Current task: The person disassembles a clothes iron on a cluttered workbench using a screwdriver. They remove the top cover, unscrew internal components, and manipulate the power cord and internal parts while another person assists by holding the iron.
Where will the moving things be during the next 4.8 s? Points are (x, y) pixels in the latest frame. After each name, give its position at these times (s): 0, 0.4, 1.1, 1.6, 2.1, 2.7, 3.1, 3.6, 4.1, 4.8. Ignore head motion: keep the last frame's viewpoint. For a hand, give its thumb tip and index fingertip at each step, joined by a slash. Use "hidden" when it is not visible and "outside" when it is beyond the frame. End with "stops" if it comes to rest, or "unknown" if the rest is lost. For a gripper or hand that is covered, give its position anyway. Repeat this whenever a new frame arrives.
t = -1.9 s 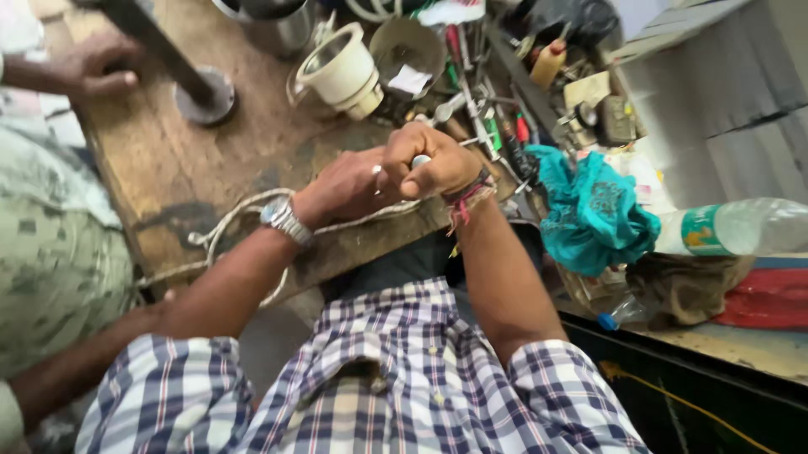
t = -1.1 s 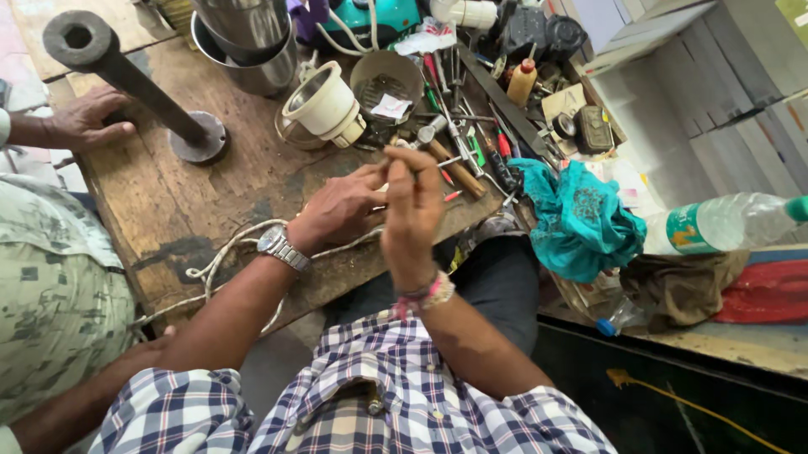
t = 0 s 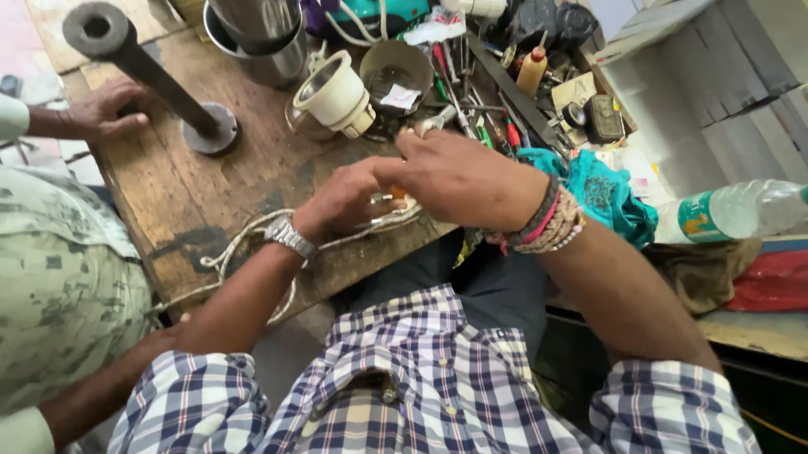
cream clothes iron with cord: (394, 204) (389, 205) (387, 207) (387, 200) (387, 195) (383, 201) (382, 201) (382, 200) (384, 191) (387, 169)
orange-handled screwdriver: (398, 190) (389, 168) (398, 172) (403, 175) (452, 153) (413, 177) (410, 178) (413, 192) (386, 138) hidden
left hand: (400, 210)/(410, 196) (396, 207)/(399, 192) (394, 207)/(397, 194) (383, 156)/(380, 144) (366, 195)/(366, 191) (366, 213)/(363, 209) (365, 211)/(363, 207) (366, 208)/(361, 207) (367, 181)/(365, 178) (389, 141)/(387, 141)
right hand: (401, 188)/(386, 172) (397, 187)/(389, 180) (398, 188)/(378, 175) (388, 159)/(398, 128) (440, 157)/(464, 103) (409, 184)/(414, 149) (404, 184)/(404, 156) (411, 203)/(391, 182) (382, 98)/(370, 90) (369, 69)/(383, 102)

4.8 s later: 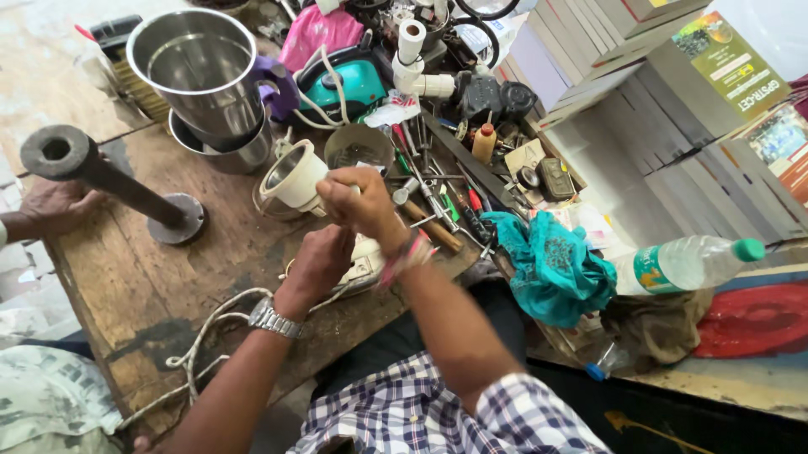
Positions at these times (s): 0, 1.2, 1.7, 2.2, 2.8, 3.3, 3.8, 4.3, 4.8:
cream clothes iron with cord: (353, 262) (355, 251) (354, 253) (367, 252) (368, 254) stops
left hand: (354, 237)/(352, 236) (361, 223)/(356, 223) (361, 227)/(362, 223) (372, 221)/(363, 226) (373, 219)/(366, 220) (375, 222)/(361, 229) stops
right hand: (328, 190)/(343, 214) (324, 190)/(334, 198) (326, 167)/(326, 179) (344, 193)/(353, 176) (358, 196)/(355, 167) (353, 203)/(349, 191) (349, 215)/(345, 182) (345, 205)/(345, 183) (348, 218)/(345, 186)

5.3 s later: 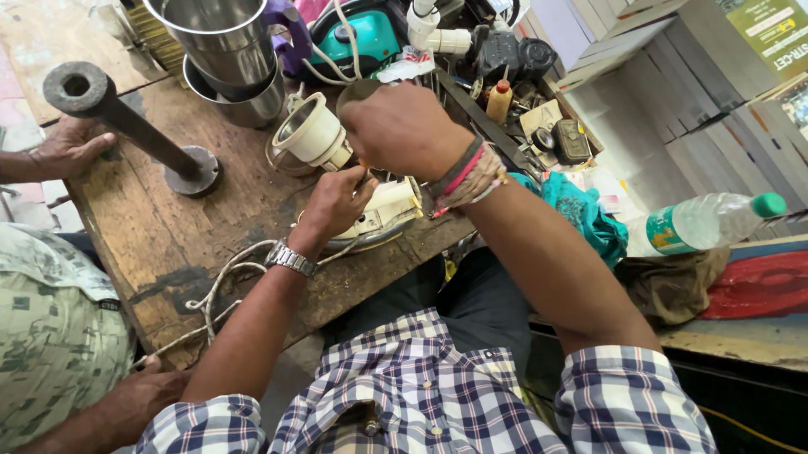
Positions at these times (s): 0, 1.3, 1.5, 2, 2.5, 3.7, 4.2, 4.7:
cream clothes iron with cord: (375, 212) (361, 215) (361, 216) (360, 216) (355, 219) (350, 222) (349, 222) (362, 206)
orange-handled screwdriver: (364, 163) (465, 161) stops
left hand: (376, 182)/(364, 185) (348, 227)/(336, 210) (345, 223)/(339, 205) (344, 220)/(342, 198) (334, 241)/(285, 204) (358, 301)/(350, 296) (361, 303)/(351, 297) (379, 273)/(366, 241)
right hand: (354, 147)/(357, 132) (457, 198)/(453, 180) (424, 206)/(417, 188) (391, 209)/(374, 185) (388, 208)/(374, 190) (373, 212)/(366, 196) (373, 215)/(367, 197) (395, 204)/(395, 184)

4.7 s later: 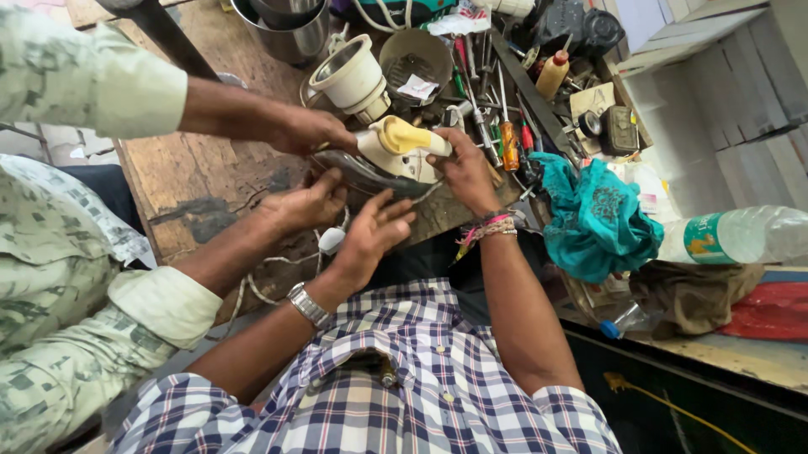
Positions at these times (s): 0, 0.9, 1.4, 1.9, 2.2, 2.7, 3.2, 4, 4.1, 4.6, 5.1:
cream clothes iron with cord: (394, 158) (354, 163) stops
left hand: (403, 226)/(393, 194) (395, 246)/(393, 235) (397, 245)/(395, 233) (396, 245)/(392, 236) (396, 246)/(391, 239) (395, 247)/(392, 238) (398, 245)/(408, 210) (395, 248)/(393, 239) stops
right hand: (428, 160)/(431, 140) (398, 172)/(398, 147) stops

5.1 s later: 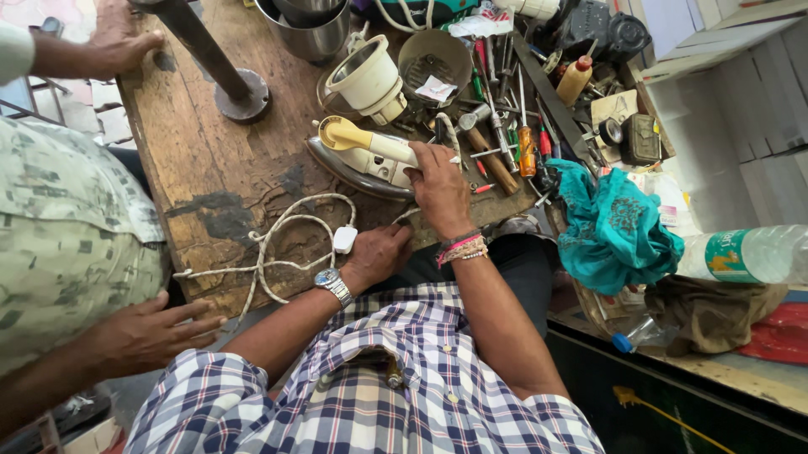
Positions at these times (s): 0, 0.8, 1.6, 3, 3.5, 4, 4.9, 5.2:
cream clothes iron with cord: (369, 158) (368, 154) (366, 155) (383, 137) (389, 131) (394, 127) stops
left hand: (409, 245)/(406, 237) (411, 242)/(405, 235) (408, 246)/(401, 236) (401, 251)/(400, 245) stops
right hand: (407, 172)/(412, 143) (412, 164)/(407, 136) (408, 159)/(404, 139) (422, 124)/(413, 99) (428, 124)/(422, 97) (435, 125)/(432, 102) (441, 127)/(442, 111) (440, 127)/(442, 111)

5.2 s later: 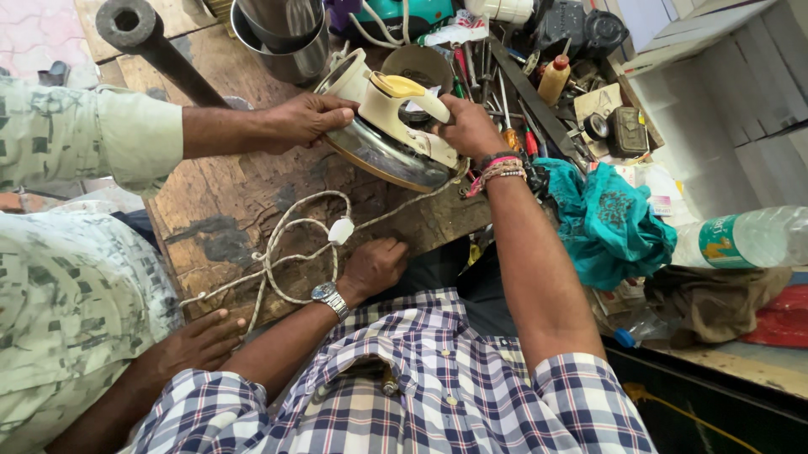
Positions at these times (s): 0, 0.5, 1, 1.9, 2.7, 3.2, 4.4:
cream clothes iron with cord: (391, 132) (394, 130) (393, 127) (378, 158) (390, 160) stops
orange-handled screwdriver: (510, 134) (510, 134) (510, 134) (510, 134) (507, 136) (551, 99) (419, 136)
left hand: (404, 260)/(400, 254) (408, 257)/(405, 249) (405, 215)/(394, 189) (404, 249)/(396, 246) (394, 160)/(387, 137) (393, 157)/(391, 136) (401, 166)/(411, 156)
right hand: (432, 128)/(433, 112) (432, 126)/(433, 110) (427, 124)/(426, 104) (417, 152)/(403, 128) (502, 154)/(511, 130) (553, 101)/(570, 78) (427, 138)/(424, 97)

